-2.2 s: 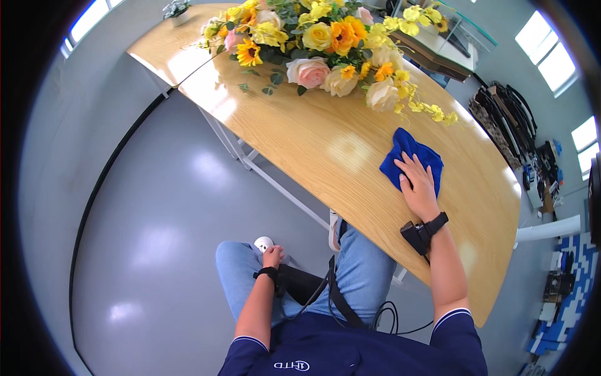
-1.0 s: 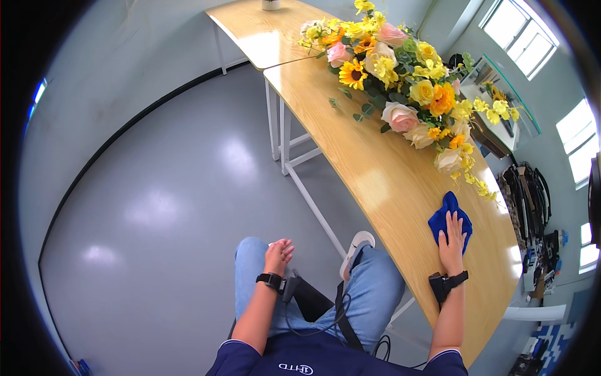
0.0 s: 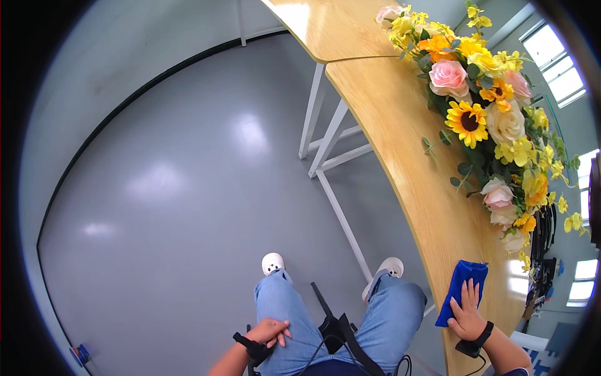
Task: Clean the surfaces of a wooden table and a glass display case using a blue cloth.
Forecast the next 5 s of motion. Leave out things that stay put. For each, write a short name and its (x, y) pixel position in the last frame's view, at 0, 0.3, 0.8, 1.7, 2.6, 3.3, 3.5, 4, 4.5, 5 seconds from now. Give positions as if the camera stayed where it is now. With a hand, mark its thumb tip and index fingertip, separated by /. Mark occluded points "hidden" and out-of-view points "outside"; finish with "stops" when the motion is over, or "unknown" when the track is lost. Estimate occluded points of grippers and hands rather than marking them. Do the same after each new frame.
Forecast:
blue cloth: (463, 291) (461, 300) (450, 285) (440, 290) (278, 246) (107, 261) (93, 244) (92, 252) (92, 270) (93, 289)
left hand: (287, 322)/(289, 336) (282, 314)/(284, 329) (283, 285)/(282, 289) (213, 241)/(214, 243) (187, 87)/(188, 94) (242, 125)/(245, 130) (210, 126)/(213, 128) (192, 155)/(192, 157) (223, 299)/(229, 293) outside
right hand: (447, 323)/(449, 304) (445, 328)/(445, 315) (432, 288)/(442, 272) (424, 287)/(438, 271) (288, 277)/(299, 274) (94, 265)/(99, 265) (88, 252)/(93, 251) (87, 255)/(92, 255) (84, 265)/(89, 265) (89, 292)/(94, 292)

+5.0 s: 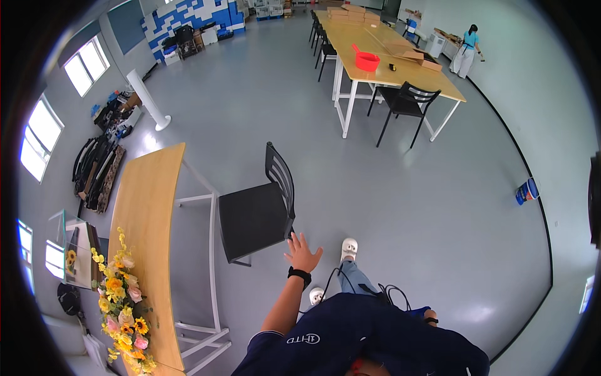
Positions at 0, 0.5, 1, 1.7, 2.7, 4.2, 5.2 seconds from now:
blue cloth: (419, 312) (420, 239) (422, 239) (390, 172) (328, 113) (195, 105) (139, 135)
left hand: (321, 250)/(300, 235) (306, 194)/(286, 186) (290, 172)/(273, 165) (274, 175)/(266, 182) (253, 184)/(254, 192) (181, 158)/(179, 164) (130, 179)/(131, 190)
right hand: (424, 311)/(421, 309) (430, 246)/(427, 245) (426, 244)/(424, 243) (403, 171)/(401, 172) (333, 109)/(334, 111) (197, 96)/(197, 97) (138, 131)/(139, 134)

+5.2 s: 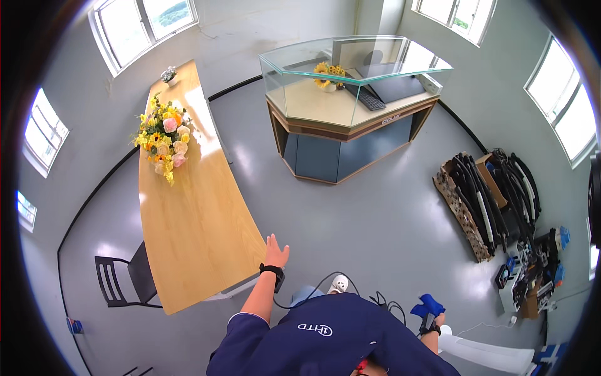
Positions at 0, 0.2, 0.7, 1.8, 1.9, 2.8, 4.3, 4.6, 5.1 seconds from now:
blue cloth: (427, 306) (429, 273) (440, 271) (390, 57) (380, 62) (364, 76) stops
left hand: (284, 250)/(268, 238) (286, 249)/(270, 242) (330, 156)/(322, 149) (345, 81)/(342, 75) (348, 81)/(346, 76) (355, 84)/(345, 77) stops
right hand: (433, 310)/(428, 308) (446, 268)/(435, 266) (455, 266)/(449, 273) (393, 76)/(390, 68) (383, 80)/(377, 69) (373, 95)/(364, 85) stops

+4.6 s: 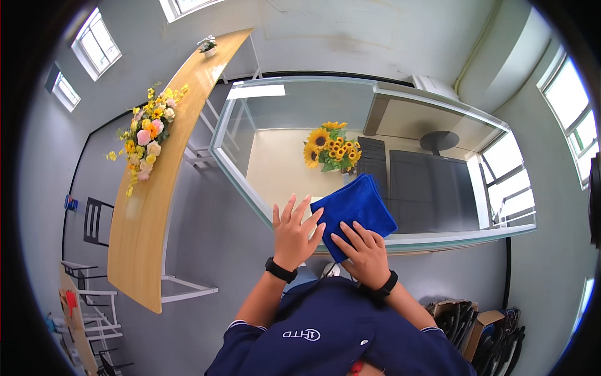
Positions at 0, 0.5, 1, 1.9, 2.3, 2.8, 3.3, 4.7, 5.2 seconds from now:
blue cloth: (353, 216) (351, 217) (352, 219) (351, 220) (351, 220) (351, 220) (351, 216) (276, 189) (254, 152)
left hand: (320, 226)/(321, 212) (318, 226)/(318, 213) (320, 231)/(317, 214) (323, 240)/(314, 220) (324, 234)/(315, 214) (324, 236)/(317, 214) (358, 250)/(357, 221) (271, 214)/(271, 189) (250, 175)/(248, 153)
right hand: (347, 257)/(336, 237) (348, 256)/(335, 238) (339, 268)/(338, 243) (404, 245)/(406, 239) (407, 239)/(406, 232) (404, 233)/(405, 228) (403, 229)/(403, 224) (405, 230)/(404, 225) (410, 231)/(409, 224)

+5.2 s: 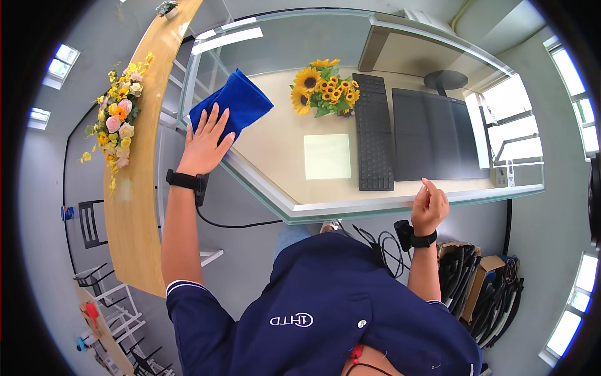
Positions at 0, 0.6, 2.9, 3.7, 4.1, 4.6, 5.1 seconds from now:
blue cloth: (231, 107) hidden (213, 88) stops

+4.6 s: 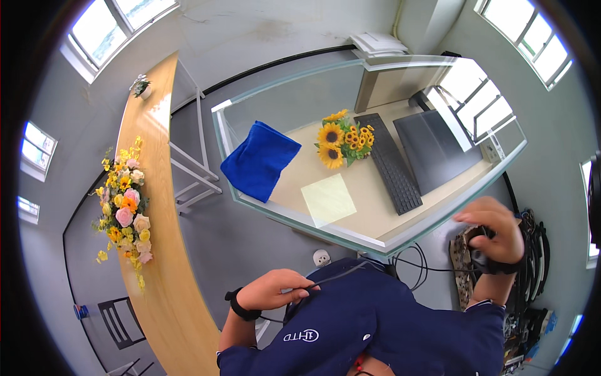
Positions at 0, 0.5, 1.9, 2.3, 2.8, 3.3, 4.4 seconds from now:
blue cloth: (260, 161) (260, 161) (376, 78) (240, 114) (307, 84) (404, 93) (468, 132)
left hand: (307, 295)/(316, 287) (285, 268)/(280, 248) (300, 196)/(279, 168) (302, 192)/(276, 164) (296, 192)/(269, 166) (299, 190)/(274, 162) (293, 190)/(270, 163)
right hand: (472, 244)/(465, 219) (309, 140)/(270, 130) (356, 84)/(361, 72) (225, 133)/(221, 121) (292, 98)/(292, 83) (384, 104)/(385, 91) (452, 133)/(450, 127)

